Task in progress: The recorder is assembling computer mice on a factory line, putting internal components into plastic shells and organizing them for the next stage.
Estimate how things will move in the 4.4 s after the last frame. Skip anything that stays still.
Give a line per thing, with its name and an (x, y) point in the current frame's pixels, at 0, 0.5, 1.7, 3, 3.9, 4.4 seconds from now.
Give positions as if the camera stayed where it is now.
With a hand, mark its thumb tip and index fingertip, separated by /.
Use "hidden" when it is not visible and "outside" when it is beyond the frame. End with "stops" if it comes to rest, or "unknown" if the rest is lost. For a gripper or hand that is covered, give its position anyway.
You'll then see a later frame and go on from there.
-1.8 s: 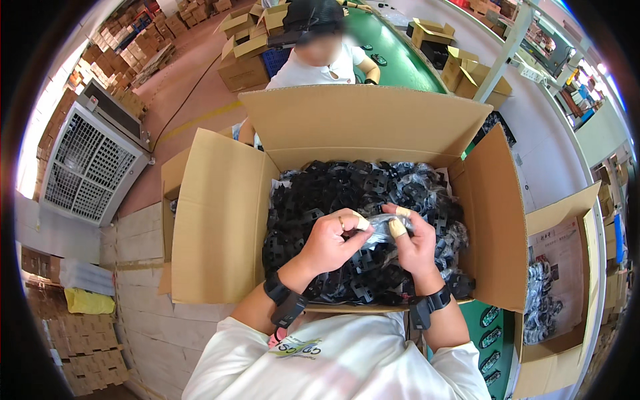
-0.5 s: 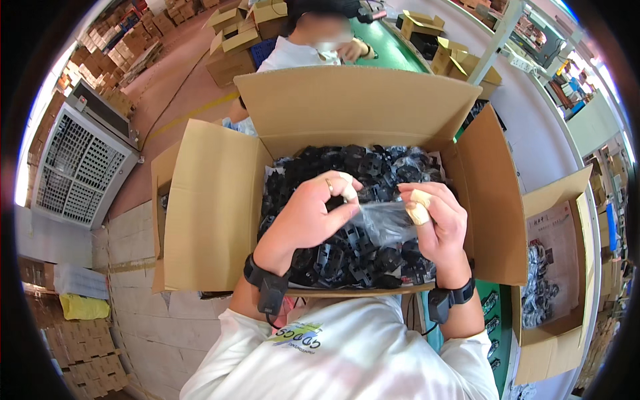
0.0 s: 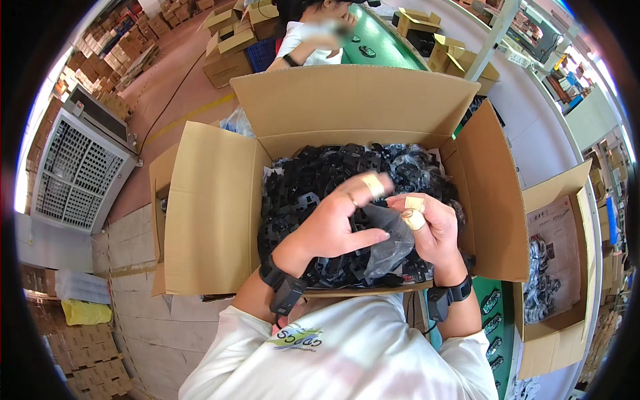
clear plastic bag: (388, 240) (345, 186) hidden (315, 306) (297, 266) (305, 249)
clear bag of black parts: hidden (397, 236) hidden hidden (331, 213) (377, 191)
left hand: (381, 228)/(390, 194) (327, 179)/(322, 181) (397, 177)/(387, 176) (316, 287)/(321, 274) (305, 230)/(306, 225) (322, 186)/(314, 183)
right hand: (402, 213)/(396, 207) (406, 239)/(403, 227) (440, 158)/(425, 156) (392, 229)/(388, 219) (353, 209)/(357, 185) (398, 194)/(398, 194)

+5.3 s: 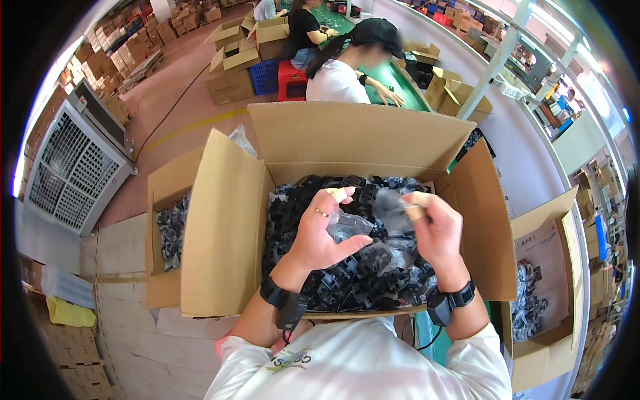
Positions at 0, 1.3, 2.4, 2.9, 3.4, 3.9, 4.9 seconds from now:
clear plastic bag: (348, 227) (341, 239) (341, 278) (343, 278) (341, 270) (348, 279) (345, 262)
clear bag of black parts: hidden hidden (375, 238) (376, 235) (389, 222) (376, 227) (409, 219)
left hand: (369, 238)/(353, 190) (329, 196)/(336, 203) (368, 237)/(366, 234) (362, 225)/(356, 236) (359, 223)/(362, 238) (371, 237)/(368, 224) (352, 219)/(345, 207)
right hand: (412, 210)/(409, 200) (342, 261)/(348, 222) (390, 240)/(388, 226) (383, 245)/(389, 215) (404, 232)/(396, 223) (388, 239)/(398, 208) (419, 220)/(419, 213)

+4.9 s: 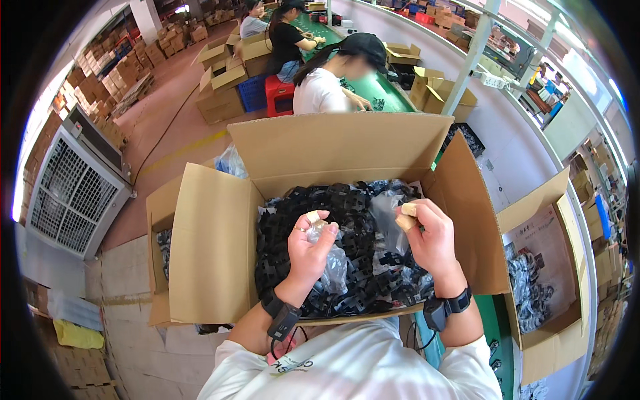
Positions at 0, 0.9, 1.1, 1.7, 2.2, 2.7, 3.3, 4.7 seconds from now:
clear plastic bag: (332, 268) (334, 260) (313, 255) (316, 283) (328, 281) (342, 283) (338, 294) (326, 265)
clear bag of black parts: hidden (383, 252) (390, 239) (394, 230) (374, 233) (372, 251) (375, 248) (375, 214)
left hand: (335, 225)/(328, 214) (314, 235)/(325, 233) (300, 217)/(304, 223) (340, 244)/(340, 240) (356, 247)/(348, 225) (355, 240)/(356, 238) (366, 256)/(364, 248) (332, 226)/(333, 222)
right hand: (401, 220)/(399, 213) (386, 246)/(382, 239) (393, 236)/(390, 231) (355, 233)/(352, 225) (387, 223)/(384, 229) (393, 224)/(380, 230) (391, 221)/(387, 234) (402, 226)/(397, 219)

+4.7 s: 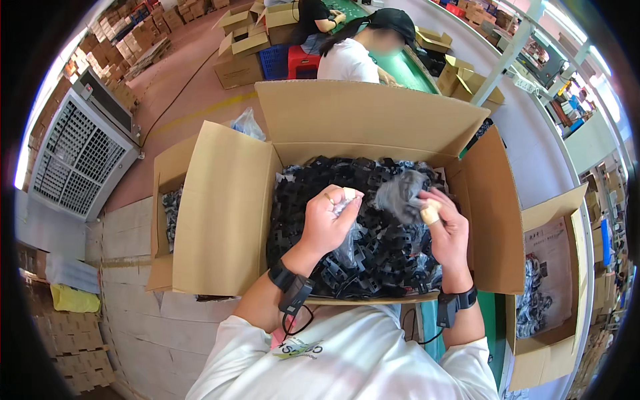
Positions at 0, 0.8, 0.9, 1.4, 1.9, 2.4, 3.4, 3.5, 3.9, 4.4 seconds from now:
clear plastic bag: (346, 243) (341, 268) (341, 269) (338, 218) (311, 206) (329, 231) (345, 239) stops
clear bag of black parts: (402, 196) (383, 221) (382, 227) hidden hidden hidden hidden hidden hidden hidden
left hand: (357, 202)/(358, 199) (382, 236)/(385, 219) (383, 239)/(388, 225) (321, 188)/(329, 178) (290, 179)/(287, 169) (315, 198)/(321, 195) (345, 193)/(345, 198) (346, 193)/(347, 198) (341, 190)/(344, 193) (341, 191)/(343, 194)
right hand: (427, 212)/(423, 204) (402, 238)/(396, 230) (398, 242)/(392, 233) (384, 243)/(384, 229) (388, 220)/(384, 204) (379, 223)/(379, 199) (378, 212)/(376, 170) (370, 212)/(373, 168) (375, 216)/(375, 177) (382, 211)/(383, 171)

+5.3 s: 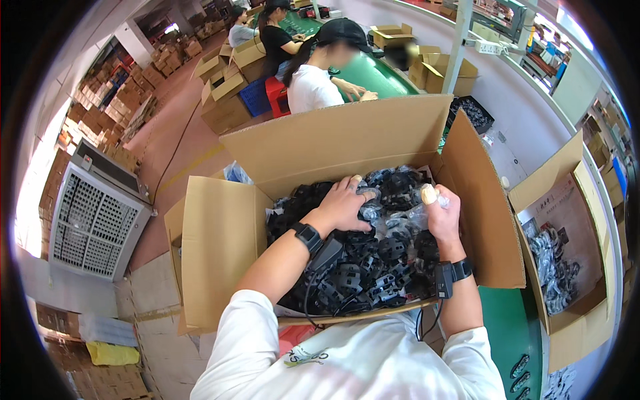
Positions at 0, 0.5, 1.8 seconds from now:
clear plastic bag: (418, 215) (420, 222) (401, 240)
clear bag of black parts: (370, 208) (379, 221) (336, 237)
left hand: (366, 225)/(370, 193) (365, 229)/(372, 208) (340, 249)/(334, 241)
right hand: (424, 190)/(432, 207) (414, 197)/(411, 191) (390, 216)/(386, 202)

